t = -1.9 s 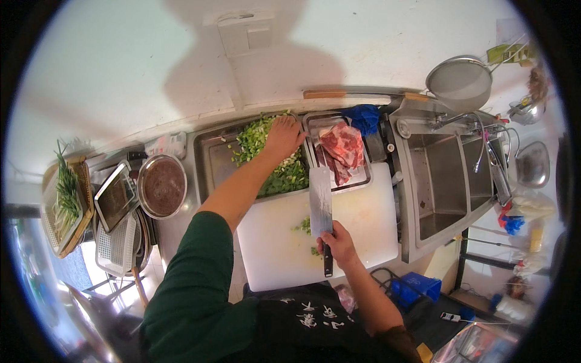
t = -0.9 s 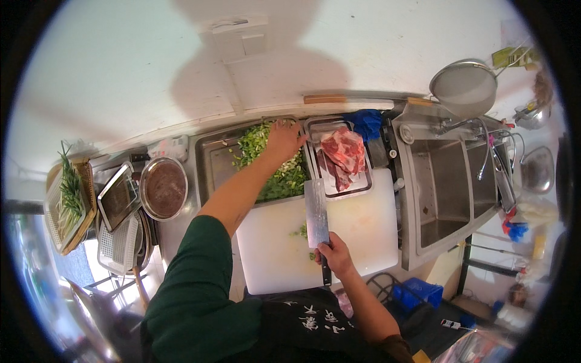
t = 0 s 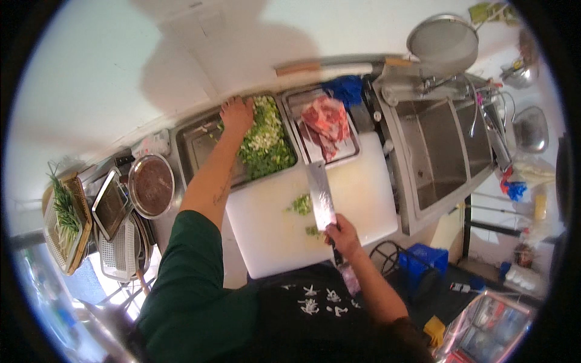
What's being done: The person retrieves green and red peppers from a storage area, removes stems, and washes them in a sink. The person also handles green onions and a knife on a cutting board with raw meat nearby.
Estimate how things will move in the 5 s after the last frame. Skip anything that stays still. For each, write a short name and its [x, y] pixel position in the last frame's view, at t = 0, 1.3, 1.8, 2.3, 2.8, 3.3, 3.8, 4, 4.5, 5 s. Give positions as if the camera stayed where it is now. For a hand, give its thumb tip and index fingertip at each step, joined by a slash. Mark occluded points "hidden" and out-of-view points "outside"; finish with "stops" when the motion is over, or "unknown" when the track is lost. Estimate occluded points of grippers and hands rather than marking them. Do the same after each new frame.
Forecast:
cleaver with black handle: [324, 207] [367, 240] [334, 236] [316, 220] [300, 223] [282, 153] [321, 210] stops
small pile of chopped green onions: [303, 208] [311, 222] [306, 221] [304, 221] [287, 211] [265, 116] hidden hidden hidden hidden
left hand: [249, 100]/[237, 98] [300, 210]/[301, 205] [289, 227]/[290, 222] [296, 216]/[294, 210] [290, 214]/[288, 209] [270, 119]/[266, 114] [238, 110]/[236, 106] [264, 139]/[265, 147] [378, 246]/[371, 255] [412, 234]/[418, 243]
right hand: [328, 227]/[325, 221] [361, 257]/[363, 250] [332, 256]/[331, 248] [326, 240]/[324, 234] [305, 247]/[301, 242] [281, 172]/[281, 167] [337, 238]/[336, 224] [337, 229]/[337, 215] [383, 258]/[380, 254] [437, 262]/[433, 256]

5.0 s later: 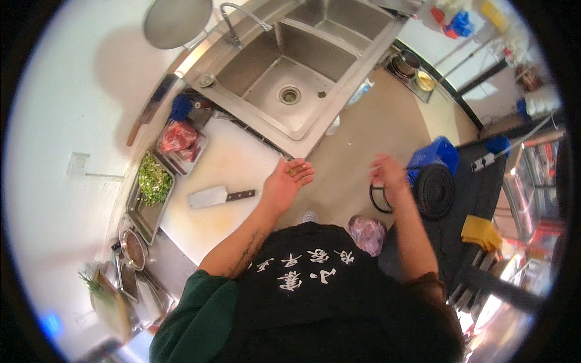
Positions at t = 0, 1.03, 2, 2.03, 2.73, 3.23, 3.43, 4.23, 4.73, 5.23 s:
white plastic basket of cabbages: hidden hidden hidden hidden hidden hidden hidden [250, 214] [239, 206] [239, 206]
left hand: [281, 160]/[301, 161] [215, 220]/[222, 227] [213, 276]/[213, 275] [212, 275]/[213, 274] [214, 252]/[220, 259] [228, 280]/[227, 277] [222, 278]/[221, 276] [196, 271]/[196, 268] [194, 275]/[191, 269] [192, 277]/[187, 271]
right hand: [383, 158]/[377, 156] [268, 74]/[266, 71] [255, 232]/[248, 225] [257, 233]/[251, 226] [274, 206]/[271, 201] [279, 222]/[281, 221] [285, 225]/[283, 223] [257, 203]/[253, 200] [226, 212]/[218, 212] [249, 213]/[249, 214]

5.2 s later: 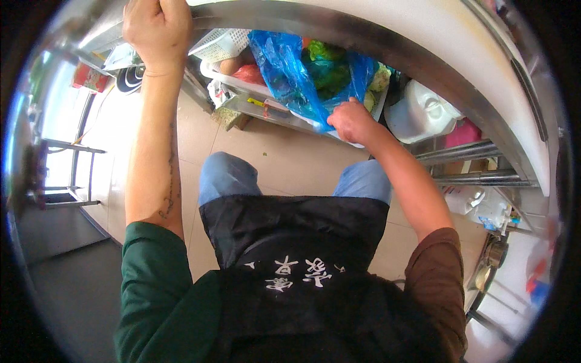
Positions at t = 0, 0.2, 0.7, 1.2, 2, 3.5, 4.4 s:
blue plastic bag: [304, 82] [306, 83] [301, 83] [306, 79] [311, 77] [309, 80] [316, 76]
left hand: outside outside outside [238, 48]/[236, 32] [321, 97]/[323, 95] [302, 68]/[302, 59] [304, 39]/[312, 22]
right hand: [343, 125]/[338, 125] [341, 119]/[332, 119] [311, 83]/[314, 82] [352, 71]/[355, 54] unknown

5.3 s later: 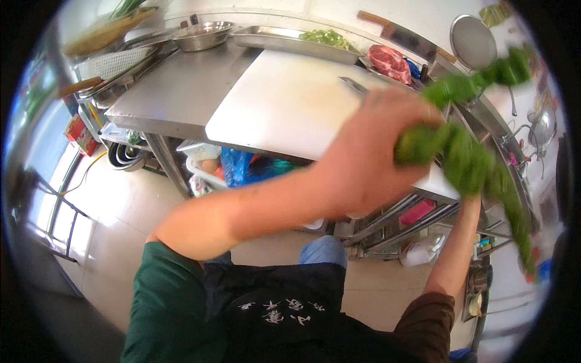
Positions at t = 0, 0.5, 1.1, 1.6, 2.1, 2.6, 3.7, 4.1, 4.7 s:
blue plastic bag: [252, 169] [252, 169] [258, 171] [261, 175] [264, 179] [260, 180] [260, 184] [259, 184] [270, 183]
bunch of green peppers, one yellow-tipped: [463, 136] [345, 101] [347, 95] stops
pair of twisted green peppers: hidden hidden hidden hidden [260, 203] [263, 186] [267, 205] [272, 208] [274, 199]
left hand: [414, 156]/[425, 119] [379, 96]/[357, 62] [294, 180]/[293, 174] [302, 199]/[302, 182] [254, 234]/[244, 214] [264, 198]/[259, 185] [262, 225]/[259, 204] [270, 226]/[264, 208] [268, 216]/[263, 201]
right hand: [452, 156]/[447, 135] [453, 158]/[442, 131] [459, 154]/[454, 129] [464, 156]/[458, 131] [453, 155]/[449, 131] [450, 153]/[448, 130] [454, 159]/[446, 134] [456, 160]/[447, 133] [452, 156]/[447, 132]

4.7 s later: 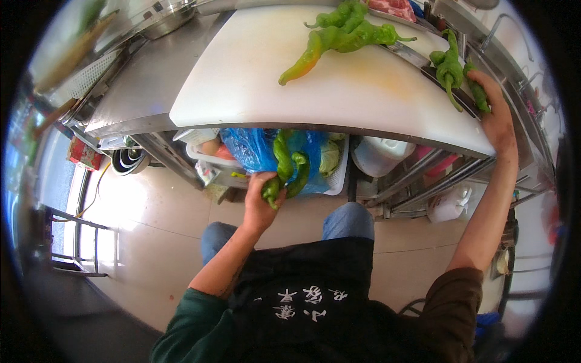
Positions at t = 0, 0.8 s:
pair of twisted green peppers: [285, 171] [305, 274]
left hand: [281, 191]/[273, 176] [246, 302]/[256, 242]

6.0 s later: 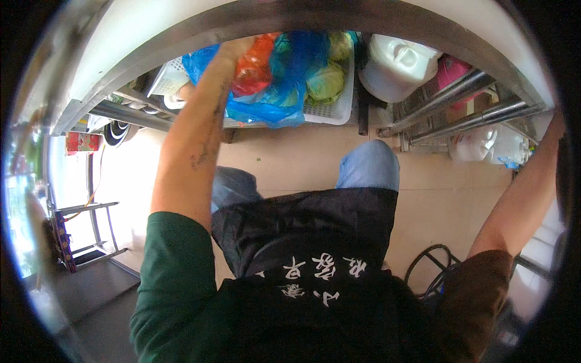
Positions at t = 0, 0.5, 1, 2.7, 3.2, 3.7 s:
blue plastic bag: [277, 83] [254, 87] [254, 87] [254, 83] [254, 84] [255, 88]
red plastic bag of thin chilies: [254, 65] [197, 125] [205, 231] [54, 52] stops
yellow-orange pepper: hidden hidden hidden [247, 44] [230, 59] [200, 91]
left hand: [261, 34]/[248, 21] [195, 116]/[190, 97] [126, 263]/[134, 232] [235, 51]/[231, 46] [242, 36]/[235, 30] [173, 124]/[187, 118]

